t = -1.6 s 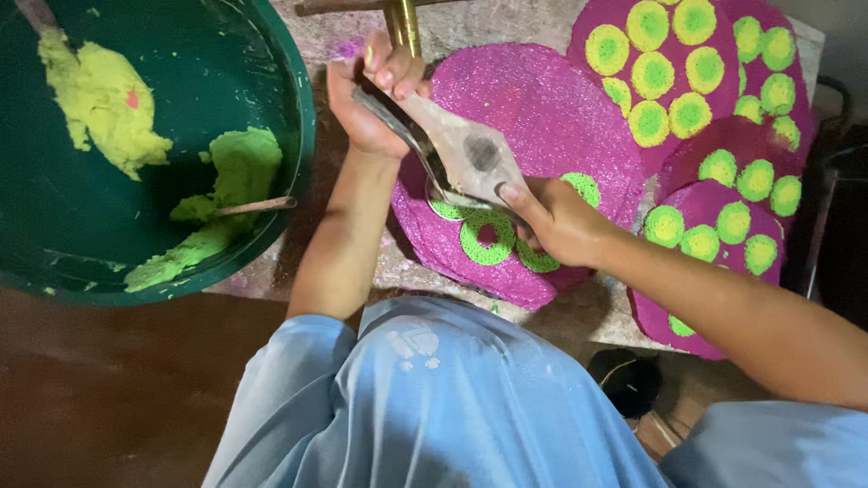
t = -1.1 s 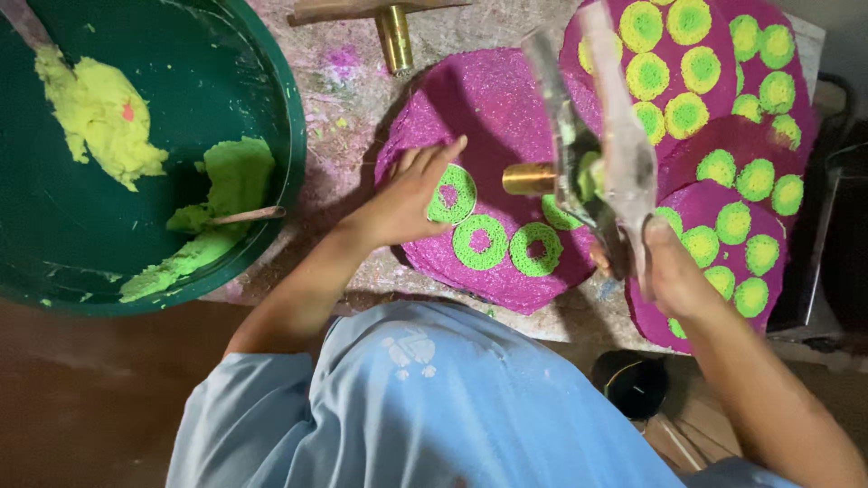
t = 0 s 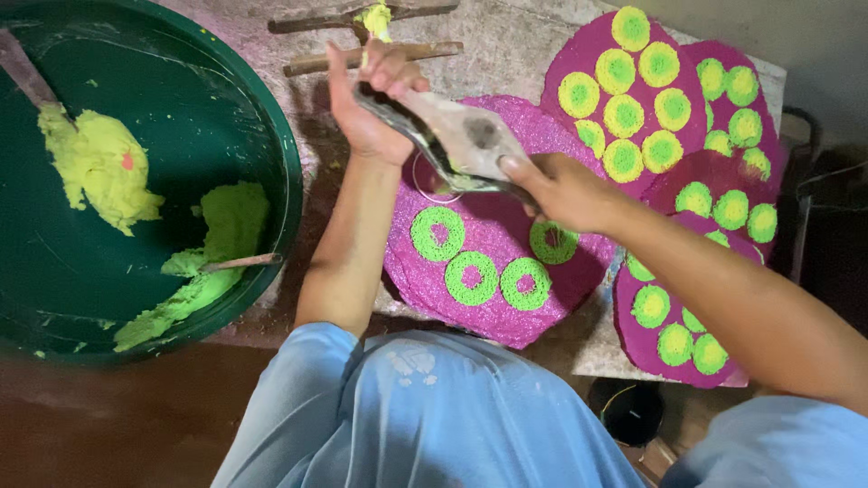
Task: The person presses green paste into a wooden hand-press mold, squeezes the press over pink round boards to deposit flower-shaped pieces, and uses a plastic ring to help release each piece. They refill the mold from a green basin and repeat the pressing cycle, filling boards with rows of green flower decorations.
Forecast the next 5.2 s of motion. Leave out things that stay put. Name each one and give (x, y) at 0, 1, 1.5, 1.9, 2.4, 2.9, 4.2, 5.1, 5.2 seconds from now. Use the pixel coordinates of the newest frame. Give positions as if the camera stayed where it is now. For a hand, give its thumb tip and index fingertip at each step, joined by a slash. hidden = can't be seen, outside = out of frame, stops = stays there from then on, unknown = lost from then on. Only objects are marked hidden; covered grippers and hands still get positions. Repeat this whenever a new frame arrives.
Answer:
wooden press mold with brass barrel: (448, 169) (447, 173) (618, 181) (631, 240) (408, 386) (164, 371) (93, 278) (123, 225) (136, 225)
wooden press handle with white plunger: (477, 136) (471, 147) (656, 169) (671, 229) (472, 418) (307, 445) (71, 168) (148, 139) (163, 133)
thin white plastic ring: (439, 176) (439, 176) (435, 170) (487, 198) (497, 207) stops
flat spatula for green paste: (241, 263) (241, 263) (241, 263) (241, 263) (241, 263) (241, 263) (287, 302) (83, 247) (52, 264)
left hand: (324, 42)/(367, 74) (343, 52)/(378, 84) (454, 197)/(419, 122) (493, 225)/(491, 142) (419, 405)/(448, 366) (161, 380)/(187, 347) (132, 240)/(43, 204) (167, 229)/(148, 191) (161, 231)/(122, 182)
right hand: (509, 164)/(524, 202) (504, 169)/(511, 182) (657, 228)/(604, 236) (643, 295)/(607, 286) (507, 397)/(523, 331) (353, 424)/(356, 378) (325, 323)/(298, 288) (226, 258)/(203, 235) (190, 256)/(166, 235)

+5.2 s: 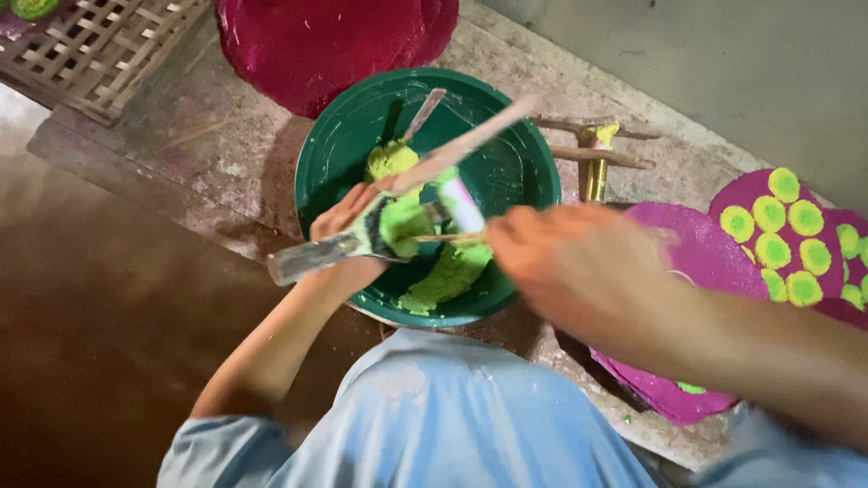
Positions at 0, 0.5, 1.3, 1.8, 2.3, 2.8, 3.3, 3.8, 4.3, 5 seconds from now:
wooden press mold with brass barrel: (389, 228) (367, 221) (385, 216) (351, 165) (319, 135) (515, 290) (601, 368) (745, 322) (642, 351) (650, 294)
wooden press handle with white plunger: (441, 169) (432, 158) (441, 158) (377, 88) (338, 62) (666, 273) (680, 401) (820, 354) (669, 352) (692, 285)
thin white plastic ring: (675, 294) (675, 294) (675, 294) (675, 294) (675, 294) (675, 294) (675, 294) (649, 290) (652, 300) (652, 300)
flat spatula for green paste: (450, 239) (447, 211) (429, 227) (420, 227) (432, 251) (449, 259) (468, 267) stops
left hand: (401, 237)/(398, 195) (396, 225)/(385, 175) (402, 222)/(396, 169) (376, 174)/(349, 127) (356, 141)/(315, 91) (524, 323)/(543, 278) (638, 398)/(644, 373) (620, 299)/(648, 275) (648, 230)/(696, 235) (608, 175)/(627, 186)
right hand: (525, 260)/(508, 241) (546, 237)/(523, 216) (474, 248)/(466, 230) (447, 249)/(433, 209) (464, 269)/(443, 238) (694, 278)/(665, 190) (666, 426)/(704, 383) (808, 439)/(735, 369) (729, 393)/(656, 389) (722, 319)/(695, 371)

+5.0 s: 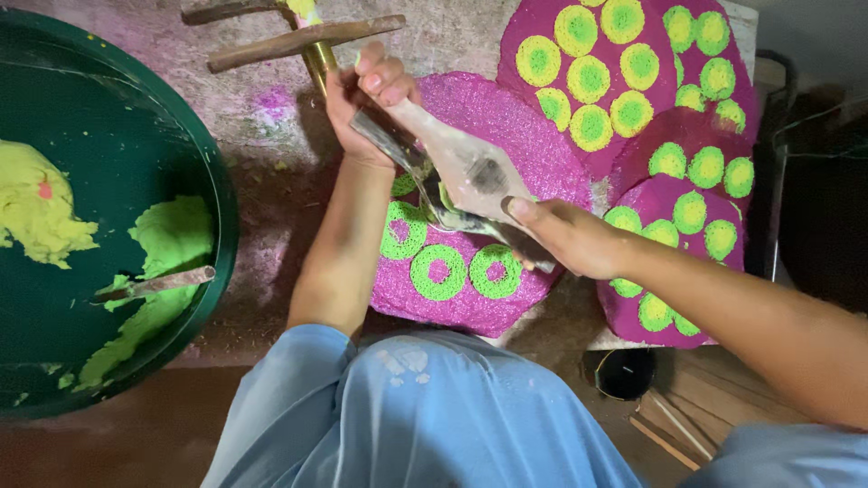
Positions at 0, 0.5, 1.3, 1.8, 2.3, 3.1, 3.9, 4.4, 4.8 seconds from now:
wooden press mold with brass barrel: (441, 201) (444, 170) (610, 193) (629, 217) (514, 198) (488, 144) (617, 140) (615, 160) (349, 290)
wooden press handle with white plunger: (481, 172) (490, 159) (676, 202) (687, 236) (561, 177) (522, 129) (661, 132) (658, 151) (463, 334)
thin white plastic ring: (442, 206) (442, 206) (446, 201) (486, 160) (486, 165) (487, 173) (488, 170) (441, 120) (446, 121)
left hand: (329, 65)/(364, 70) (361, 26)/(385, 44) (445, 237)/(445, 154) (481, 192)/(489, 109) (439, 46)/(492, 65) outside/(432, 37) (479, 205)/(499, 122) (447, 164)/(446, 57) (440, 364)/(464, 303)
right hand: (520, 201)/(524, 258) (519, 189)/(513, 214) (702, 256)/(622, 223) (705, 294)/(638, 243) (584, 206)/(556, 235) (544, 157)/(546, 165) (688, 182)/(633, 199) (669, 209)/(615, 219) (509, 373)/(514, 282)

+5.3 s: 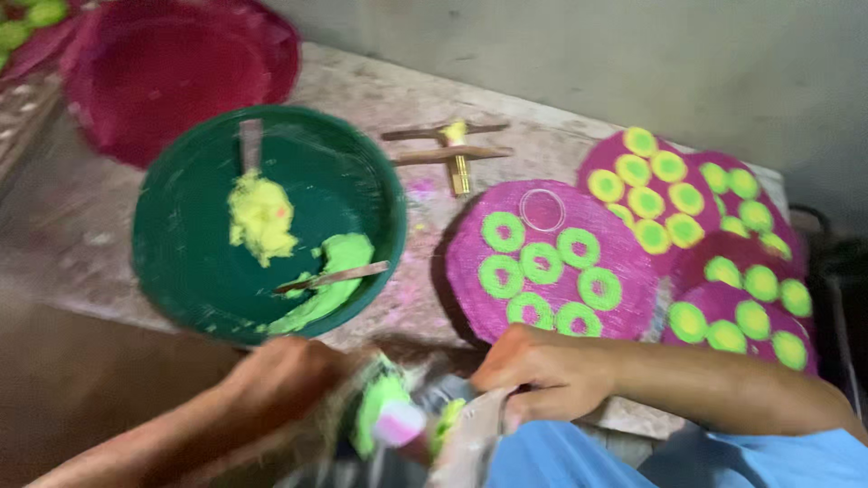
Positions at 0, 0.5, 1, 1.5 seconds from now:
wooden press mold with brass barrel: (364, 407) (253, 302) (245, 302) (240, 292)
wooden press handle with white plunger: (461, 434) (290, 201) (248, 218) (234, 214)
flat spatula for green paste: (334, 277) (365, 268) (387, 262) (370, 327)
left hand: (336, 386)/(343, 378) (273, 318)/(287, 299) (277, 276)/(237, 248) (273, 262)/(234, 231)
right hand: (508, 427)/(512, 397) (368, 207)/(335, 182) (404, 268)/(402, 264) (411, 335)/(374, 320)

